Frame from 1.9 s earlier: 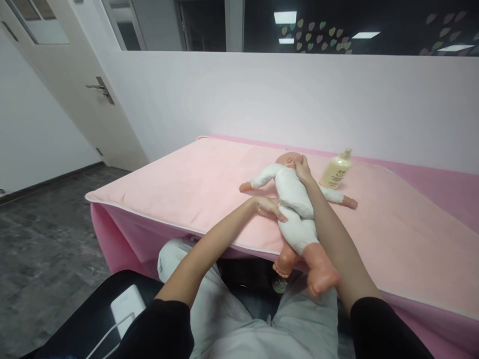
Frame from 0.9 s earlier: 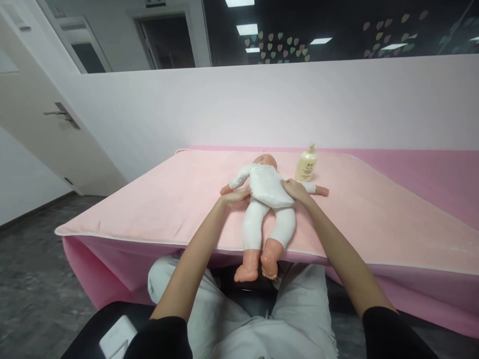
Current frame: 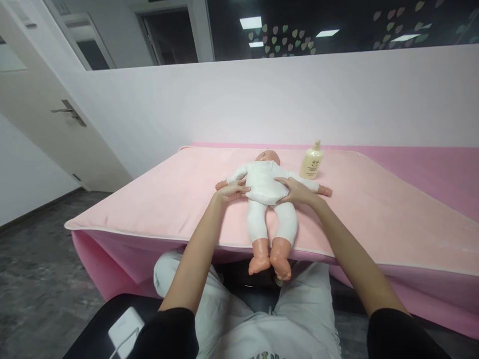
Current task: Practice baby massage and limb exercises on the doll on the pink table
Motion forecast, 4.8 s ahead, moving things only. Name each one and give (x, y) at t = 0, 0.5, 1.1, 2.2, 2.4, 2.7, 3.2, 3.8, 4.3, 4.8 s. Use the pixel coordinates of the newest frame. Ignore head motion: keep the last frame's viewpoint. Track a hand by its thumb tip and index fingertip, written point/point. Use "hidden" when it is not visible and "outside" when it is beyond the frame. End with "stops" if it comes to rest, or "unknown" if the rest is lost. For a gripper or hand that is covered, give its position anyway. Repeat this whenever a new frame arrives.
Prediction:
left hand: (251, 190)/(255, 181) (246, 174)/(250, 179) (263, 184)/(264, 179) (259, 189)/(263, 188) (264, 188)/(266, 190) (260, 171)/(264, 170) (263, 183)/(264, 178) (260, 182)/(265, 180) (259, 172)/(264, 167) (262, 174)/(259, 168)
right hand: (276, 202)/(274, 178) (273, 193)/(268, 191) (276, 199)/(279, 200) (271, 190)/(268, 184) (272, 188)/(268, 186) (272, 187)/(268, 185) (270, 186)/(267, 185) (268, 182)/(269, 177) (272, 177)/(271, 179) (271, 177)/(269, 179)

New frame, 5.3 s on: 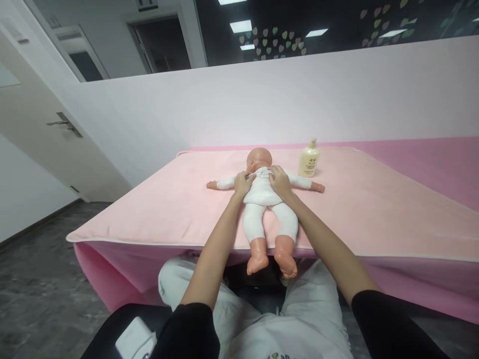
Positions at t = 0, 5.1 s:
left hand: (254, 175)/(254, 176) (239, 182)/(242, 178)

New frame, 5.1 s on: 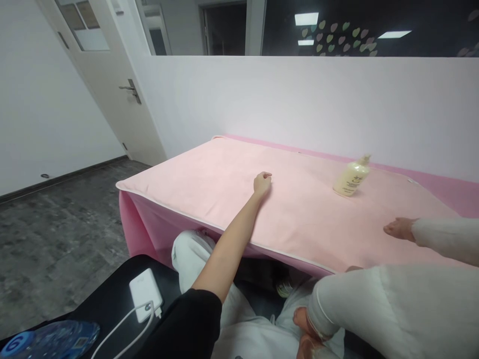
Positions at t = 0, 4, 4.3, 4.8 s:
left hand: (268, 179)/(271, 176) (295, 186)/(300, 187) (296, 179)/(298, 177) (312, 162)/(306, 155)

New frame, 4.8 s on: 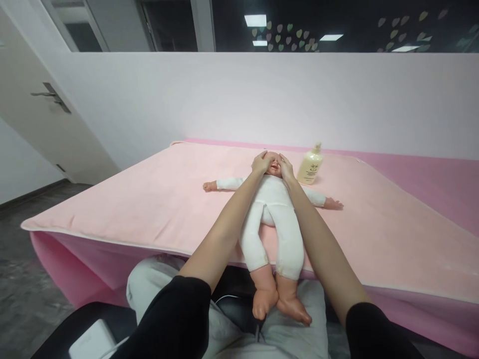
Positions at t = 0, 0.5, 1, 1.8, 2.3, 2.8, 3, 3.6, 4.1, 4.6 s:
left hand: (273, 158)/(268, 151) (275, 156)/(269, 152) (274, 156)/(268, 153) (265, 156)/(267, 152) (273, 170)/(266, 156) (263, 161)/(261, 156) (270, 168)/(258, 157) (270, 168)/(257, 158) (270, 169)/(256, 159) (254, 177)/(260, 173)
right hand: (278, 158)/(279, 154) (278, 157)/(280, 153) (279, 158)/(280, 154) (282, 159)/(280, 156) (273, 170)/(285, 159) (278, 165)/(280, 158) (276, 166)/(280, 160) (274, 167)/(277, 162) (274, 168)/(276, 163) (284, 167)/(278, 170)

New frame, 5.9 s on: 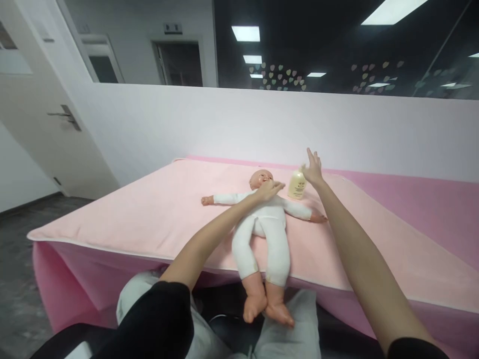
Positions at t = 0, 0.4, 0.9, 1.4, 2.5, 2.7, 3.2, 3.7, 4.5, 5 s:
left hand: (286, 177)/(287, 184) (268, 202)/(272, 204) (264, 199)/(266, 192) (252, 194)/(255, 188) (249, 191)/(254, 188) (253, 194)/(260, 199) (252, 198)/(255, 190) (249, 196)/(254, 190) (261, 204)/(264, 207) (251, 196)/(251, 189)
right hand: (301, 165)/(302, 150) (266, 194)/(261, 182) (269, 195)/(265, 191) (257, 203)/(250, 204) (274, 192)/(269, 195) (276, 193)/(271, 194) (257, 203)/(252, 204) (253, 201)/(249, 197) (271, 194)/(270, 195) (257, 196)/(254, 201)

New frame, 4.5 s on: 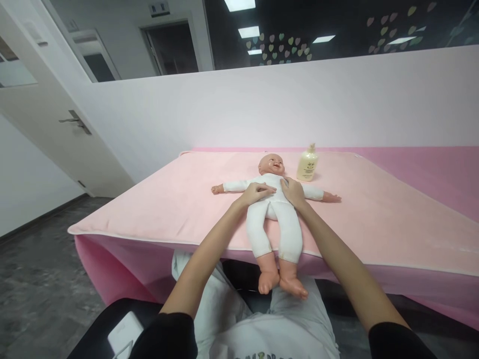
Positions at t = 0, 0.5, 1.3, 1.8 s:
left hand: (272, 190)/(275, 193) (262, 183)/(261, 177) (258, 183)/(260, 178) (268, 194)/(274, 199)
right hand: (282, 180)/(281, 181) (268, 182)/(265, 188) (268, 184)/(270, 177) (279, 179)/(278, 179)

